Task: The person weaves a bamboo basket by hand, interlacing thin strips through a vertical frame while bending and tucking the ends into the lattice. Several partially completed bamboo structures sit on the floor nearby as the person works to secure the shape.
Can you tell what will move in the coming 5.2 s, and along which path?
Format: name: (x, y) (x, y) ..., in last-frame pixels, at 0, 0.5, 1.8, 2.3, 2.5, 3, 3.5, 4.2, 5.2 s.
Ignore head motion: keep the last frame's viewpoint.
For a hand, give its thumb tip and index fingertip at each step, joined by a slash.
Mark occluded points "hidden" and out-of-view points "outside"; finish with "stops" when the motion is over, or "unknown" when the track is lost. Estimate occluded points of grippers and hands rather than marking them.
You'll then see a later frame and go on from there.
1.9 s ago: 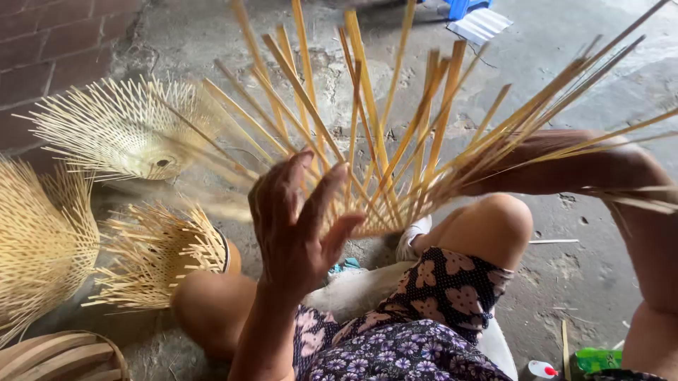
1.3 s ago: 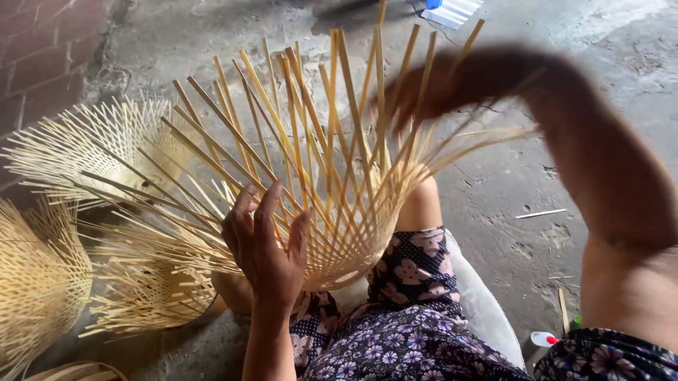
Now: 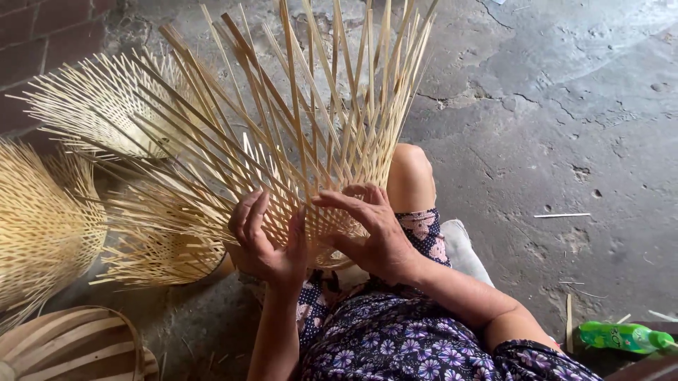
partially woven bamboo basket with long loose strips: (316, 182) (306, 190) (305, 197) (315, 190) (323, 186) (319, 190) (324, 186) (325, 185) (320, 192)
left hand: (303, 209)/(265, 197) (310, 216)/(276, 203) (279, 188)/(261, 174) (296, 183)/(279, 181) (295, 176)/(280, 169) (307, 180)/(301, 174) (311, 179)/(295, 172) (305, 174)/(293, 164) (294, 171)/(285, 173)
right hand: (327, 244)/(322, 190) (307, 239)/(314, 169) (324, 212)/(319, 196) (323, 212)/(321, 191) (324, 213)/(323, 194) (331, 210)/(329, 190) (339, 202)/(347, 159) (345, 185)/(346, 150) (299, 166)/(305, 158)

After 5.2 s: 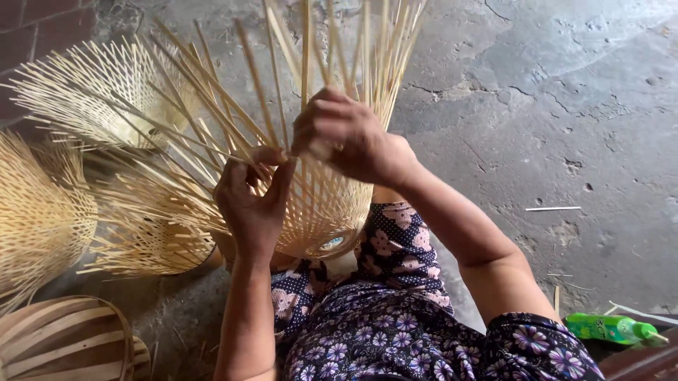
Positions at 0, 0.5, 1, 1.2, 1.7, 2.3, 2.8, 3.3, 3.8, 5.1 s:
partially woven bamboo basket with long loose strips: (316, 182) (311, 186) (313, 188) (315, 189) (313, 183) (314, 187) (307, 196) (310, 184) (309, 184) (300, 190)
left hand: (290, 160)/(280, 162) (296, 176)/(273, 161) (285, 182)/(266, 168) (288, 173)/(269, 165) (286, 178)/(271, 162) (289, 170)/(286, 176) (277, 171)/(269, 171) (314, 223)/(272, 188) (310, 207)/(282, 184) (249, 190)/(232, 187)
right hand: (295, 156)/(301, 147) (279, 143)/(284, 126) (281, 143)/(286, 127) (280, 143)/(287, 129) (304, 141)/(300, 95) (278, 152)/(268, 120) (293, 171)/(275, 169) (264, 136)/(280, 135) (264, 142)/(269, 135) (292, 149)/(300, 135)

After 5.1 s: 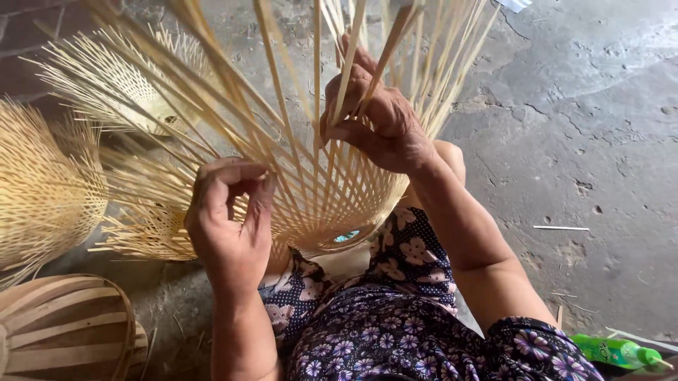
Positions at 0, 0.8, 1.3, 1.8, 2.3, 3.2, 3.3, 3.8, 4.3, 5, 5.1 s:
partially woven bamboo basket with long loose strips: (323, 178) (325, 179) (327, 181) (333, 180) (337, 181) (333, 188) (328, 186) (324, 189) (323, 191) (329, 190) (329, 188)
left hand: (273, 172)/(258, 168) (282, 161)/(247, 157) (296, 175)/(276, 172) (310, 162)/(291, 154) (317, 156)/(305, 156) (295, 156)/(289, 156) (296, 163)/(289, 163) (290, 176)/(279, 173) (289, 168)/(283, 163) (294, 170)/(296, 174) (287, 171)/(290, 173)
right hand: (321, 136)/(330, 124) (328, 118)/(340, 117) (327, 122)/(340, 117) (323, 122)/(332, 119) (325, 152)/(329, 140) (301, 149)/(305, 150) (303, 129)/(309, 132) (286, 164)/(287, 141) (297, 174)/(304, 160) (283, 137)/(287, 104) (282, 147)/(286, 116)

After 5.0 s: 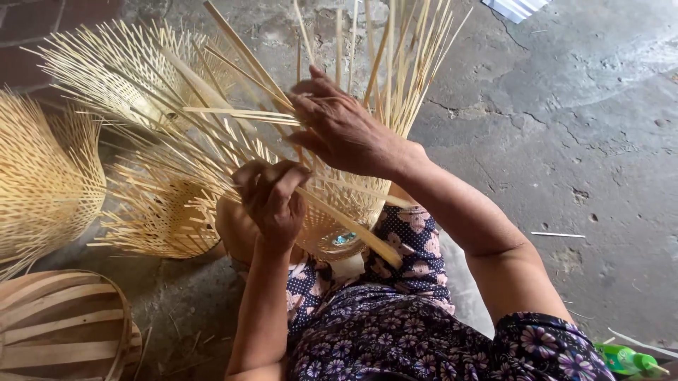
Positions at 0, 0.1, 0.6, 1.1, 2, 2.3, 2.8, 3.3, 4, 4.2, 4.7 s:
partially woven bamboo basket with long loose strips: (332, 188) (332, 187) (326, 188) (320, 193) (337, 174) (339, 171) (339, 171) (351, 168) (338, 185) (344, 178) (334, 184)
left hand: (298, 169)/(300, 172) (291, 169)/(293, 171) (287, 166)/(281, 166) (266, 165)/(255, 157) (311, 158)/(294, 141) (311, 156)/(285, 135) (312, 167)/(303, 164) (315, 158)/(301, 160) (295, 154)/(285, 148) (297, 161)/(275, 150) (289, 164)/(279, 159)
right hand: (288, 135)/(293, 103) (286, 145)/(291, 116) (292, 133)/(285, 123) (273, 158)/(269, 152) (330, 137)/(324, 112) (328, 134)/(325, 109) (324, 135)/(323, 118) (314, 127)/(313, 100) (303, 156)/(293, 146) (300, 130)/(298, 112) (297, 153)/(284, 140)

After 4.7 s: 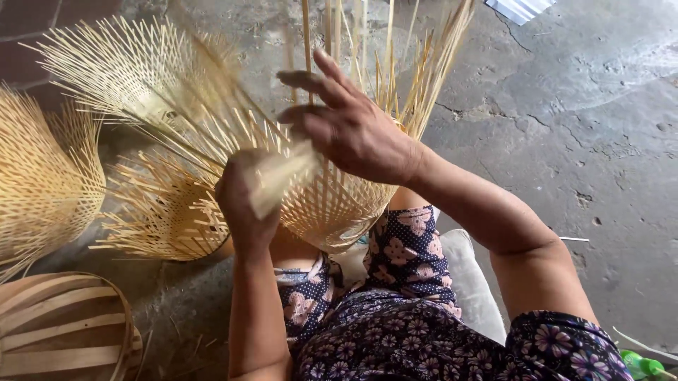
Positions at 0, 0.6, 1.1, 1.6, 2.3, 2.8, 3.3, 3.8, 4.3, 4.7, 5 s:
partially woven bamboo basket with long loose strips: (334, 183) (336, 183) (331, 187) (323, 187) (326, 190) (328, 189) (319, 188) stops
left hand: (289, 163)/(279, 158) (287, 173)/(281, 172) (268, 164)/(255, 152) (289, 181)/(279, 184) (286, 181)/(285, 187) (290, 179)/(287, 183) (253, 182)/(245, 169) (279, 180)/(273, 178) (270, 182)/(261, 175) (260, 186)/(253, 185) (262, 171)/(239, 143)
right hand: (297, 153)/(284, 139) (279, 133)/(277, 122) (280, 164)/(271, 161) (268, 142)/(262, 142) (272, 155)/(263, 147) (276, 154)/(265, 149) (283, 155)/(265, 150) (273, 160)/(258, 121) (265, 168)/(266, 165) (266, 174)/(252, 135) (269, 174)/(264, 144)

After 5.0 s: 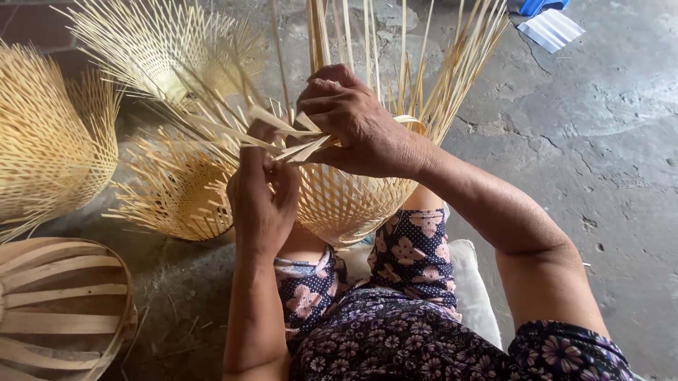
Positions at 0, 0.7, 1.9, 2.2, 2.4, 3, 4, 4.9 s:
partially woven bamboo basket with long loose strips: (342, 183) (349, 181) (361, 176) (362, 178) (358, 177) (364, 175) stops
left hand: (286, 159)/(268, 129) (301, 147)/(287, 124) (316, 155)/(297, 133) (304, 140)/(322, 131) (320, 143)/(321, 125) (328, 162)/(326, 158) (334, 147)/(336, 148) (329, 137)/(338, 124)
right hand: (295, 162)/(294, 132) (308, 163)/(307, 131) (330, 153)/(321, 132) (331, 137)/(331, 114) (350, 137)/(354, 126) (336, 132)/(336, 118) (350, 137)/(350, 118) (350, 136)/(352, 116)

